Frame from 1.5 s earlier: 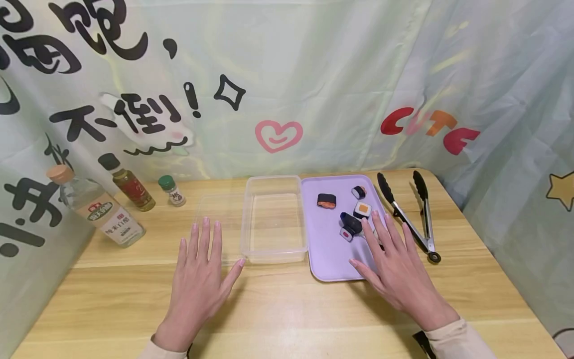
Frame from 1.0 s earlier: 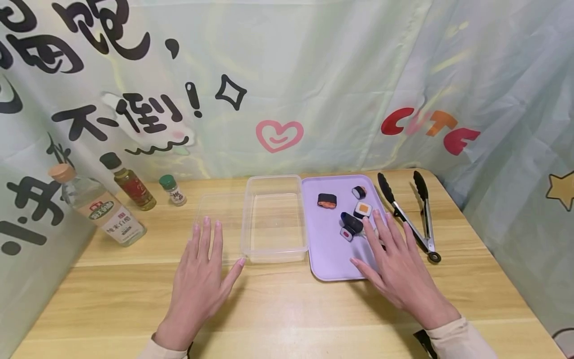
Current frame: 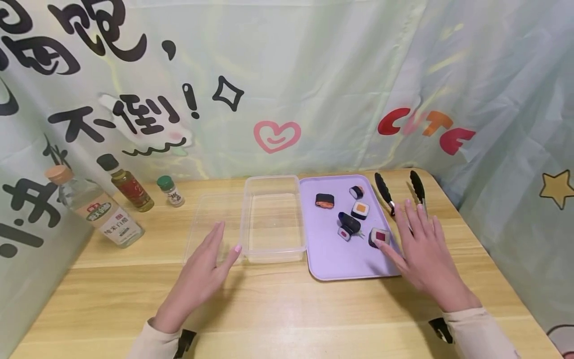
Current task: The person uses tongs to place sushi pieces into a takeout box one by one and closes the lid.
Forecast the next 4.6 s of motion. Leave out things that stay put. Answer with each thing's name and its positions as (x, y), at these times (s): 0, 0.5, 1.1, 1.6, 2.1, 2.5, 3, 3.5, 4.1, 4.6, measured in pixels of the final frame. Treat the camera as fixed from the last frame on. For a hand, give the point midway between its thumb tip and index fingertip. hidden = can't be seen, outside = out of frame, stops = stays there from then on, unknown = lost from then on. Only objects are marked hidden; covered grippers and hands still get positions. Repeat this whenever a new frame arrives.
black-tipped metal tongs: (406, 202) (406, 202) (406, 202) (410, 211) (409, 211) (410, 213) (419, 215) (422, 217) (420, 233) (419, 252)
left hand: (234, 234) (239, 231) (246, 231) (248, 234) stops
right hand: (394, 226) (414, 218) (419, 228) (414, 230) (415, 225) (418, 224) (428, 230) (432, 233) (437, 256) (436, 273)

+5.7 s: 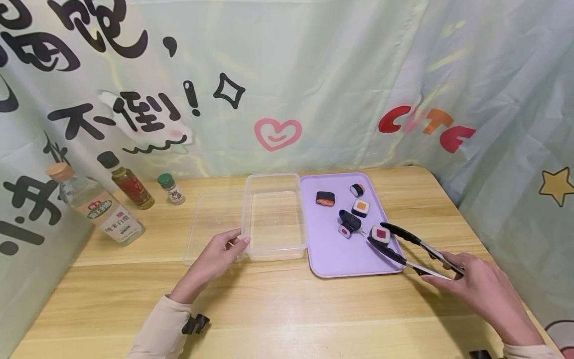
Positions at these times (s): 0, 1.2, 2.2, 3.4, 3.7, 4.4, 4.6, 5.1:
black-tipped metal tongs: (420, 256) (420, 247) (372, 211) (310, 195) (304, 197) (311, 196) (323, 198) (351, 201)
square sushi roll with magenta center: (379, 235) (380, 226) (338, 197) (275, 189) (269, 192) (262, 211) stops
right hand: (437, 265) (442, 258) (393, 224) (334, 211) (326, 213) (330, 213) (341, 210) (368, 208)

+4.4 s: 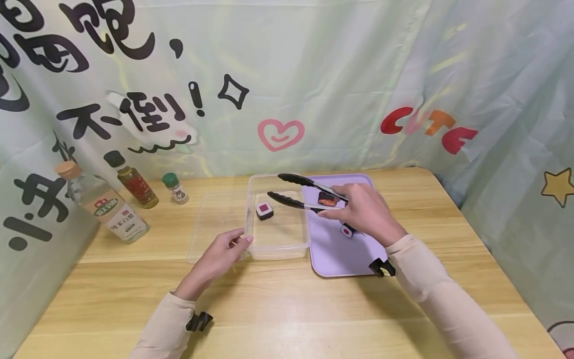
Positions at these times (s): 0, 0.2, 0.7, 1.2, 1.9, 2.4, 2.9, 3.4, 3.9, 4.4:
black-tipped metal tongs: (313, 195) (325, 197) (353, 201) (357, 200) (353, 202) (354, 198) (353, 187) (333, 183) (310, 190) (305, 198)
oblong sushi with orange-red topping: (327, 199) (327, 199) (327, 199) (327, 199) (328, 198) (329, 193) (325, 182) (306, 179) (287, 190) (283, 200)
right hand: (332, 212) (343, 210) (369, 208) (373, 214) (375, 213) (375, 211) (377, 202) (353, 194) (329, 200) (324, 205)

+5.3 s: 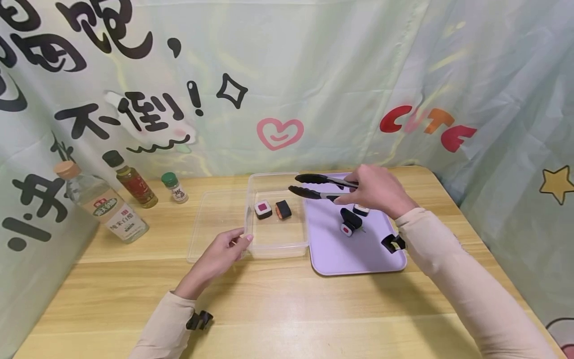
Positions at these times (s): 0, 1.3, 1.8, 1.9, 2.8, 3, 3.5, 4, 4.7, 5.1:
black-tipped metal tongs: (328, 187) (376, 217) (375, 217) (375, 217) (371, 198) (368, 192) (351, 182) (323, 185) (295, 203) (294, 205)
black seaweed-wrapped sushi: (352, 218) (352, 218) (350, 218) (350, 218) (345, 200) (341, 195) (325, 186) (300, 190) (266, 213) (271, 219)
right hand: (352, 202) (397, 232) (396, 233) (397, 233) (391, 211) (390, 208) (376, 197) (344, 193) (317, 214) (313, 215)

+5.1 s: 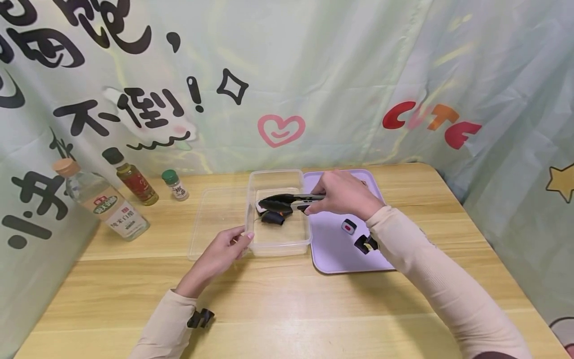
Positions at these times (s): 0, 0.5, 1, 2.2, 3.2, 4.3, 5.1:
black-tipped metal tongs: (295, 202) (313, 200) (348, 202) (380, 230) (381, 229) (374, 202) (327, 198)
small sushi roll with pink center: (349, 226) (349, 226) (349, 226) (349, 226) (348, 225) (338, 199) (294, 198)
right hand: (315, 213) (340, 213) (369, 213) (399, 242) (401, 242) (394, 214) (348, 208)

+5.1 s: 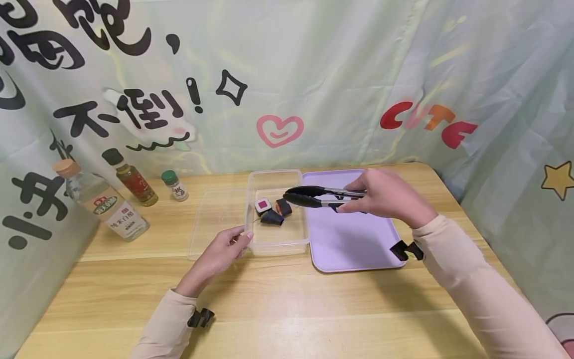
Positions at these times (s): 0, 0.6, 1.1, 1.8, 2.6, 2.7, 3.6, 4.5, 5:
black-tipped metal tongs: (326, 197) (302, 209) (294, 218) (297, 216) (329, 203) (334, 201) (377, 204) (392, 210) (393, 213)
small sushi roll with pink center: (293, 197) (272, 214) (267, 227) (265, 237) stops
right hand: (347, 207) (321, 216) (316, 227) (316, 225) (349, 210) (355, 208) (395, 212) (410, 222) (411, 224)

